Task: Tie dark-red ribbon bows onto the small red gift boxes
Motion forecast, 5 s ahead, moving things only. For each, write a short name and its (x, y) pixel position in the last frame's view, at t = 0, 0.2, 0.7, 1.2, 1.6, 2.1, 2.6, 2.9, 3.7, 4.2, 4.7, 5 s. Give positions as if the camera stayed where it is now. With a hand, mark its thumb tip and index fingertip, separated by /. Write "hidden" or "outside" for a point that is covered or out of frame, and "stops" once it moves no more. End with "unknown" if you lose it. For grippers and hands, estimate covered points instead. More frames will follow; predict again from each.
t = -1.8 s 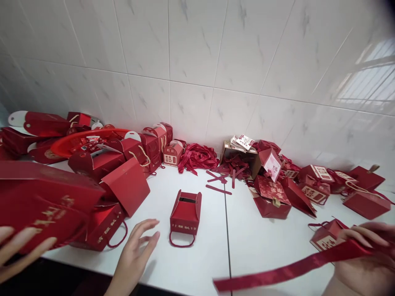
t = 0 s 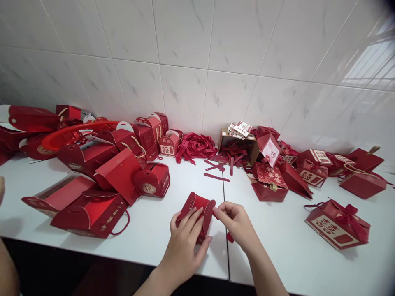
small red gift box with cord handle: (196, 215) (197, 215) (201, 218) (201, 218) (201, 219) (202, 219) (203, 218) (199, 221) (193, 223) (194, 229) (197, 230) (201, 224)
dark-red satin ribbon: (229, 235) (228, 234) (260, 252) (260, 252) (259, 249) (257, 245) (258, 247) (200, 201) (206, 250) (212, 251) (215, 251) (218, 234)
left hand: (205, 235)/(209, 216) (199, 235)/(208, 217) (197, 212)/(206, 205) (200, 213)/(208, 207) (200, 213)/(208, 212) (199, 212)/(208, 200) (199, 211)/(205, 215) (191, 203)/(196, 201) (180, 207)/(181, 202) (184, 216)/(186, 208) (185, 202)/(186, 211) (166, 213)/(163, 221)
right hand: (213, 207)/(218, 219) (214, 207)/(219, 219) (209, 207)/(216, 219) (213, 209)/(220, 219) (209, 207)/(212, 220) (207, 207)/(211, 219) (207, 208)/(211, 214) (203, 204)/(199, 206) (200, 200)/(199, 207) (194, 202)/(193, 211) (193, 202)/(190, 208) (227, 210)/(225, 207)

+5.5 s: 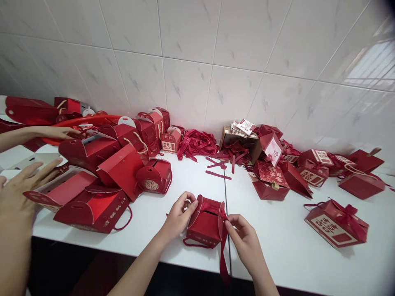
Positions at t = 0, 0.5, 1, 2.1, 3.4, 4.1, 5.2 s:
small red gift box with cord handle: (206, 221) (206, 220) (214, 221) (215, 226) stops
dark-red satin ribbon: (223, 234) (228, 212) (226, 208) (204, 208) (217, 207) (226, 164) (220, 176)
left hand: (197, 200)/(196, 204) (197, 202)/(197, 203) (196, 211)/(198, 213) (175, 202)/(179, 205) (212, 156)/(210, 152) (227, 168)/(217, 149) (204, 171)/(208, 164)
right hand: (228, 221)/(225, 224) (240, 217)/(234, 221) (243, 210)/(233, 207) (238, 214)/(233, 214) (255, 164)/(252, 167) (229, 170)/(225, 169) (246, 180)/(238, 176)

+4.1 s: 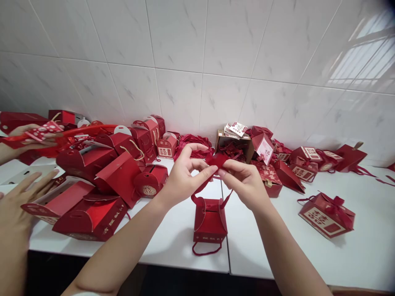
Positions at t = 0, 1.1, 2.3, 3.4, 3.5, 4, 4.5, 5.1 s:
small red gift box with cord handle: (210, 220) (210, 220) (211, 219) (212, 233) (211, 233) (206, 230) stops
dark-red satin ribbon: (216, 164) (213, 176) (210, 210) (214, 216) (215, 216) (209, 218) (212, 218) (206, 218)
left hand: (217, 168)/(208, 152) (198, 173)/(200, 166) (201, 204)/(194, 205) (204, 219)/(215, 218) (205, 219)/(216, 220) (196, 215)/(200, 218) (198, 215)/(196, 223) (192, 203)/(189, 212)
right hand: (218, 169)/(216, 169) (237, 179)/(229, 176) (226, 206)/(225, 197) (215, 219)/(213, 222) (218, 222)/(217, 224) (226, 223)/(226, 226) (231, 223)/(232, 224) (233, 228)/(228, 218)

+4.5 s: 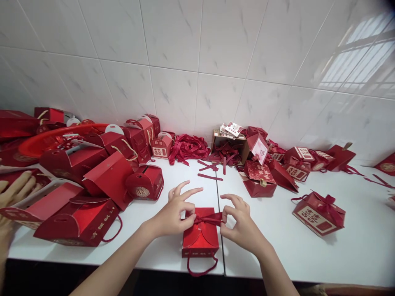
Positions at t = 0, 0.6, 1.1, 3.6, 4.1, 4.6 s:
small red gift box with cord handle: (201, 233) (201, 233) (205, 236) hidden (293, 199) (293, 199)
dark-red satin ribbon: (207, 219) (201, 219) (210, 225) hidden (297, 187) (297, 187)
left hand: (192, 217)/(190, 225) (186, 205)/(183, 213) (195, 219)/(196, 221) unknown
right hand: (226, 224)/(227, 225) (228, 229)/(223, 219) (219, 274)/(224, 211) (181, 160)/(183, 161) unknown

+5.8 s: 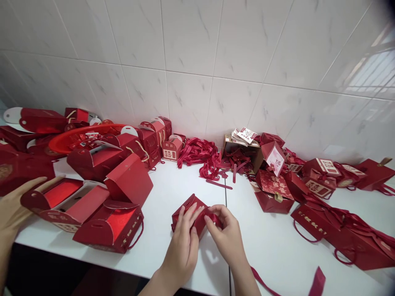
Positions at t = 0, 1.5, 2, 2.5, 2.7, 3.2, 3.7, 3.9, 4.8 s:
small red gift box with round gold emblem: (191, 215) (188, 218) (192, 226) (198, 226) (202, 228) (198, 237) (196, 236) (197, 235) (205, 228)
dark-red satin ribbon: (265, 285) (205, 213) (217, 235) (248, 249) (225, 250) (200, 239) (199, 237) (195, 236) (199, 213)
left hand: (193, 231)/(196, 207) (199, 223)/(200, 212) (188, 209)/(183, 194) (192, 212)/(185, 199) (196, 215)/(190, 203) (190, 218)/(190, 207) (185, 210)/(193, 209) (190, 207)/(191, 213) (179, 211)/(185, 207)
right hand: (207, 216)/(208, 213) (209, 219)/(203, 208) (221, 222)/(216, 221) (355, 283)/outside (251, 222)/(246, 224) (193, 213)/(192, 217) (193, 213)/(194, 215) (193, 211)/(195, 215) (238, 221)/(227, 230)

